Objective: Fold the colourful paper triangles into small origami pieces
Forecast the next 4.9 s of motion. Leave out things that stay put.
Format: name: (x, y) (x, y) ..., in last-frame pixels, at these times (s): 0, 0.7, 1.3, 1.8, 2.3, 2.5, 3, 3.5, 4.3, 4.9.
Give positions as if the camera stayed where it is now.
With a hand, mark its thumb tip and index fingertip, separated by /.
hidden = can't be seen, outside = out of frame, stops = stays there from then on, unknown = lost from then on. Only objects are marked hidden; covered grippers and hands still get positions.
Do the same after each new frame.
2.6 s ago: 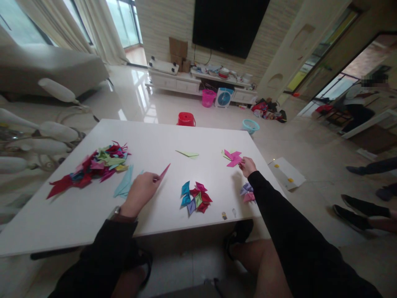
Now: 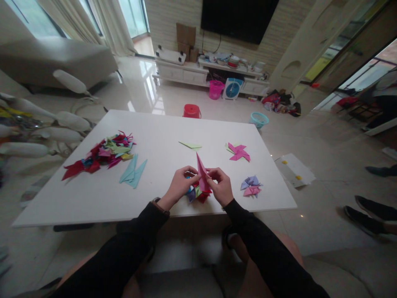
pink folded paper plane: (202, 174) (199, 171) (204, 145) (193, 145) (186, 142) (181, 142) (190, 143) stops
light blue folded paper plane: (130, 171) (130, 171) (130, 171) (130, 171) (130, 171) (130, 171) (129, 173) (156, 153) (209, 165) (207, 166)
left hand: (204, 176)/(198, 176) (192, 164)/(191, 167) (179, 175)/(181, 178) (183, 177)/(186, 178) (182, 178)/(186, 179) (181, 175)/(184, 176) (168, 166)/(172, 164) (160, 163)/(164, 160) (201, 180)/(203, 177) (206, 181)/(203, 174)
right hand: (206, 177)/(208, 177) (201, 178)/(204, 173) (204, 148)/(209, 149) (194, 145)/(197, 142) (189, 144)/(188, 145) (180, 143)/(180, 143) (129, 175)/(130, 176) (158, 156)/(160, 158) (209, 171)/(212, 173) (207, 171)/(209, 172)

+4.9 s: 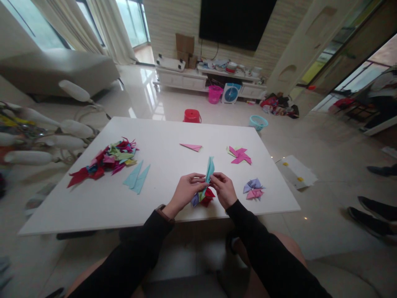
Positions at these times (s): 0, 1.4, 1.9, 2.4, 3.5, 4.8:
light blue folded paper plane: (210, 170) (207, 169) (206, 167) (214, 166) (198, 165) (194, 147)
left hand: (210, 184)/(206, 178) (206, 178)/(204, 178) (204, 175)/(200, 177) (210, 184)/(209, 180) (175, 178)/(178, 173) (172, 171)/(177, 169)
right hand: (211, 175)/(212, 176) (211, 176)/(212, 176) (212, 175)/(214, 179) (214, 174)/(213, 179) (201, 163)/(206, 165) (179, 149)/(178, 148)

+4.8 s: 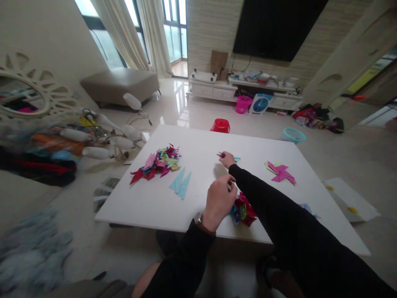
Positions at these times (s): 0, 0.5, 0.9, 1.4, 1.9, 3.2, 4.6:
light blue folded paper plane: (177, 181) (178, 184) (209, 188) (257, 194) (258, 190) (255, 185) (258, 184)
left hand: (232, 185)/(237, 183) (227, 180)/(231, 177) (224, 176)/(228, 173) (253, 195)/(252, 192) (263, 206)/(262, 200) (266, 199)/(260, 191) (267, 197)/(258, 193)
right hand: (221, 159)/(220, 158) (201, 182)/(204, 186) unknown

